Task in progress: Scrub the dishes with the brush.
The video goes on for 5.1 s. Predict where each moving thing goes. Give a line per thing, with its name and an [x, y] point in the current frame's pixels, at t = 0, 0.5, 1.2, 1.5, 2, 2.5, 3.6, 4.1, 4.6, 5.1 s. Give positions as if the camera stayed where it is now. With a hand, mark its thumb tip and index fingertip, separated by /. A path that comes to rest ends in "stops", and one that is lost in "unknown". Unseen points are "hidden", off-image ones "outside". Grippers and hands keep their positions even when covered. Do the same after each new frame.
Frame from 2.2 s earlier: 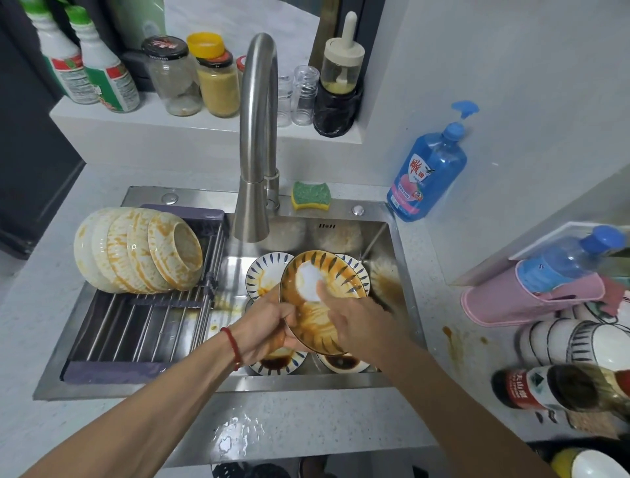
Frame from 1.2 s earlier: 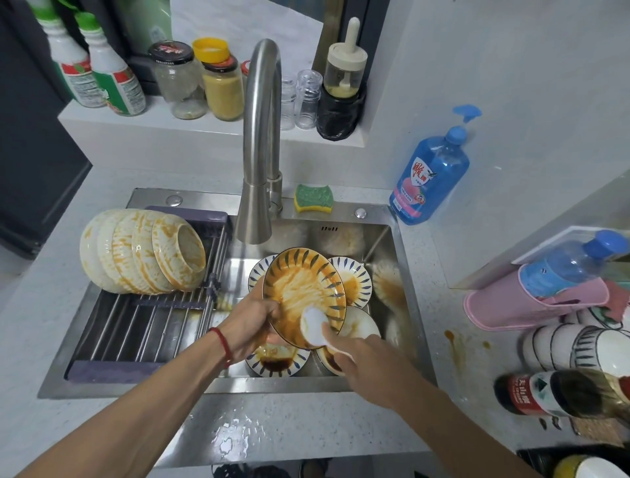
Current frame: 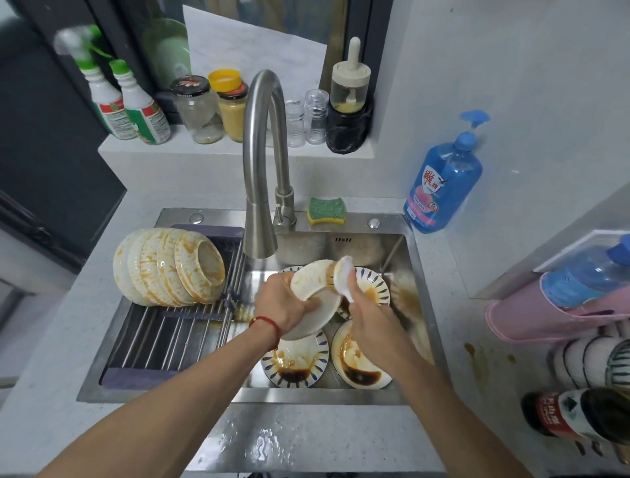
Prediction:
white dish brush: [345, 282] [314, 281] [357, 287] [356, 287] [362, 291] [363, 298] [354, 314] [356, 318] [343, 301] [356, 300]
white plate with blue-striped rim: [311, 299] [292, 303] [310, 303] [311, 301] [308, 301] [306, 302] [300, 303] [307, 305] [323, 312] [329, 310]
left hand: [322, 299]/[309, 283] [305, 300]/[297, 279] [315, 310]/[308, 282] [317, 306]/[302, 283] [309, 295]/[288, 280] [306, 292]/[289, 289] [310, 297]/[297, 307] [322, 298]/[305, 306] [335, 323]/[312, 292] [339, 322]/[318, 289]
right hand: [352, 308]/[352, 266] [326, 315]/[324, 266] [367, 301]/[357, 268] [373, 305]/[362, 274] [372, 306]/[360, 278] [373, 316]/[362, 287] [376, 345]/[362, 299] [379, 352]/[362, 304] [360, 320]/[343, 292] [372, 322]/[360, 291]

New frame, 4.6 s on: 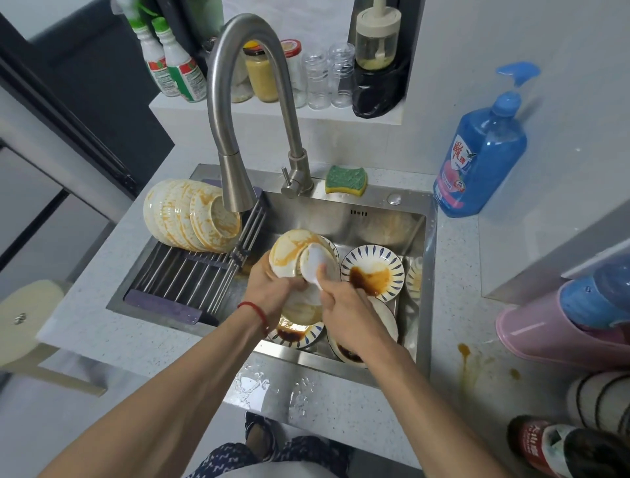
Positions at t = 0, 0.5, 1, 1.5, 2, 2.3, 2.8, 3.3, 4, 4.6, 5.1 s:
white dish brush: [316, 268] [334, 270] [322, 282] [346, 259] [318, 264] [321, 281] [353, 284] [383, 264] [317, 255] [329, 246] [337, 248]
white plate with blue-striped rim: [301, 276] [304, 274] [303, 261] [312, 271] [308, 277] [303, 274] [305, 281] [321, 270] [298, 272] stops
left hand: [309, 289]/[297, 256] [308, 287]/[300, 253] [304, 272]/[300, 243] [310, 280]/[308, 250] [309, 283]/[305, 251] [301, 283]/[300, 251] [301, 286]/[301, 252] [316, 277]/[309, 249] [306, 279]/[305, 248] [308, 279]/[310, 249] [298, 286]/[303, 256]
right hand: [328, 289]/[320, 260] [344, 295]/[342, 263] [331, 309]/[327, 275] [352, 286]/[353, 252] [335, 297]/[329, 256] [337, 310]/[329, 274] [358, 304]/[359, 279] [348, 264]/[362, 255] [329, 288]/[323, 243] [342, 276]/[335, 241] [348, 270]/[337, 243]

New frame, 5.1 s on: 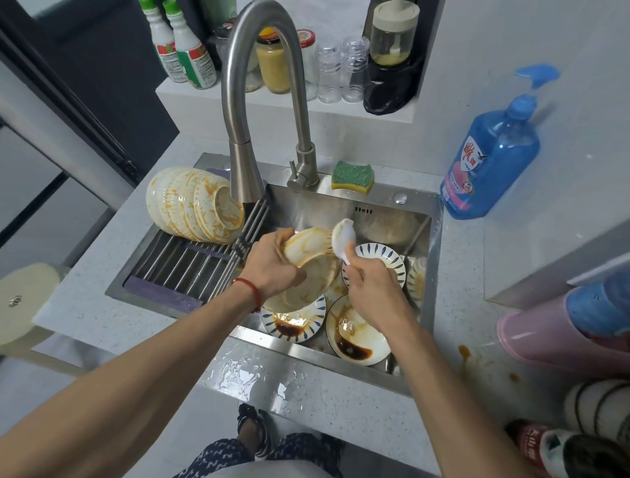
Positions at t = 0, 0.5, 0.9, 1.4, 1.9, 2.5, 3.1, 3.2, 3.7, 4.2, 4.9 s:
white dish brush: [344, 244] [314, 248] [339, 250] [346, 259] [332, 271] [311, 278] [251, 278] [247, 278] [290, 286] [353, 293] [311, 288]
white plate with blue-striped rim: [307, 269] [303, 272] [305, 271] [296, 266] [281, 265] [263, 270] [176, 277] [178, 280] [167, 279] stops
white plate with blue-striped rim: [293, 318] [293, 318] [293, 318] [293, 318] [293, 318] [293, 318] [293, 318] [293, 318] [293, 318] [296, 309] [301, 291]
left hand: [303, 280]/[308, 251] [305, 282]/[310, 252] [297, 284]/[305, 256] [286, 278]/[289, 248] [271, 279]/[271, 252] [258, 284]/[265, 262] [163, 277]/[170, 270] [166, 275]/[170, 273] [146, 277]/[132, 254] [272, 298]/[272, 275] [258, 303]/[271, 289]
right hand: [354, 266]/[344, 239] [333, 269]/[325, 239] [349, 272]/[345, 243] [358, 276]/[349, 257] [344, 292]/[336, 273] [318, 298]/[315, 274] [256, 292]/[259, 274] [251, 292]/[254, 275] [288, 302]/[297, 292] [351, 313]/[355, 304] [315, 316]/[323, 279]

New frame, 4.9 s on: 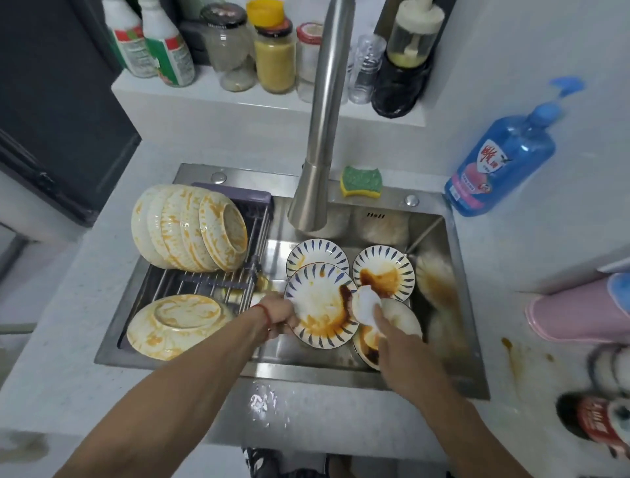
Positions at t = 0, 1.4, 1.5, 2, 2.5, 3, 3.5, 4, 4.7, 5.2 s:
white dish brush: [367, 309] [383, 309] [381, 304] [353, 274] [359, 288] [367, 296] [366, 320] [345, 276] [380, 312] [358, 316]
white plate with blue-striped rim: [322, 305] [352, 291] [356, 290] [357, 290] [362, 291] [352, 295] [346, 288] [363, 302] [349, 287] [346, 279]
left hand: [289, 330]/[294, 309] [323, 321]/[341, 292] [327, 321]/[343, 279] [336, 328]/[364, 296] [336, 331]/[360, 292] [323, 334]/[345, 284] [319, 326]/[338, 276] [326, 335]/[361, 311] [320, 315]/[339, 283] [317, 309]/[330, 267]
right hand: [381, 338]/[378, 297] [410, 332]/[389, 299] [403, 330]/[387, 294] [375, 307]/[367, 265] [368, 328]/[367, 280] [375, 329]/[377, 289] [385, 351]/[380, 307] [356, 309]/[349, 273] [406, 327]/[386, 298] [379, 344]/[370, 309]

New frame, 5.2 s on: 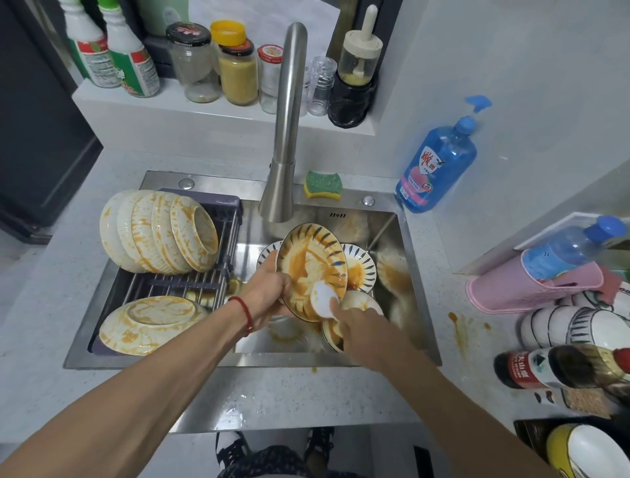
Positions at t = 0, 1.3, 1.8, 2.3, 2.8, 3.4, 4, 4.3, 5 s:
white dish brush: [325, 302] [330, 299] [326, 317] [379, 276] [389, 269] [352, 255] [359, 254] [360, 255] [358, 259]
white plate with blue-striped rim: [312, 272] [318, 292] [320, 290] [319, 293] [340, 275] [327, 276] [328, 278] [323, 280] [320, 278]
left hand: [288, 297]/[298, 260] [294, 318]/[316, 277] [293, 317]/[315, 280] [284, 310]/[299, 263] [309, 248]/[319, 265] [336, 270]/[320, 266] [333, 279]/[320, 263] [333, 285]/[321, 261] [327, 280]/[306, 258]
right hand: [344, 323]/[335, 295] [342, 322]/[337, 293] [339, 339]/[336, 307] [373, 303]/[385, 262] [358, 290]/[375, 272] [368, 284]/[362, 238] [369, 275]/[358, 243] [375, 274]/[359, 250] [375, 275]/[359, 254]

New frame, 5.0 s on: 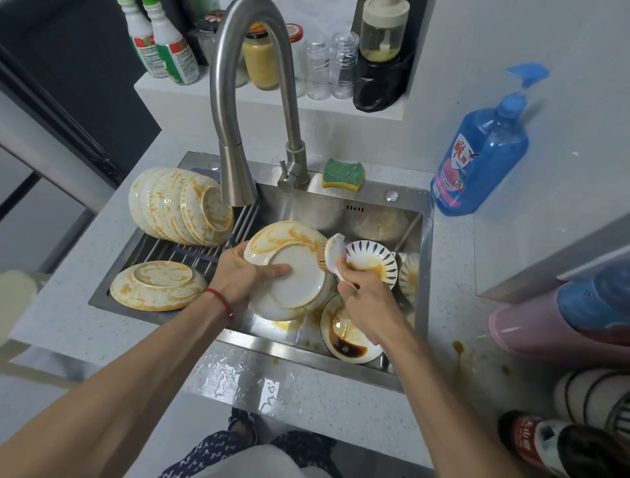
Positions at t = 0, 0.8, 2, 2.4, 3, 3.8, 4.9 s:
white dish brush: [336, 258] [327, 275] [310, 292] [334, 283] [309, 257] [305, 284] [293, 277]
white plate with blue-striped rim: [287, 270] [278, 265] [283, 273] [282, 275] [291, 282] [275, 273] [279, 283]
left hand: [291, 274]/[280, 248] [278, 258]/[266, 250] [293, 271]/[292, 272] [293, 279]/[275, 269] [299, 294]/[287, 262] [271, 285]/[270, 250] [272, 289]/[278, 253]
right hand: [350, 278]/[340, 253] [344, 302]/[332, 272] [335, 331]/[320, 279] [343, 305]/[340, 270] [325, 283]/[316, 249] [322, 311]/[308, 273] [302, 310]/[298, 269]

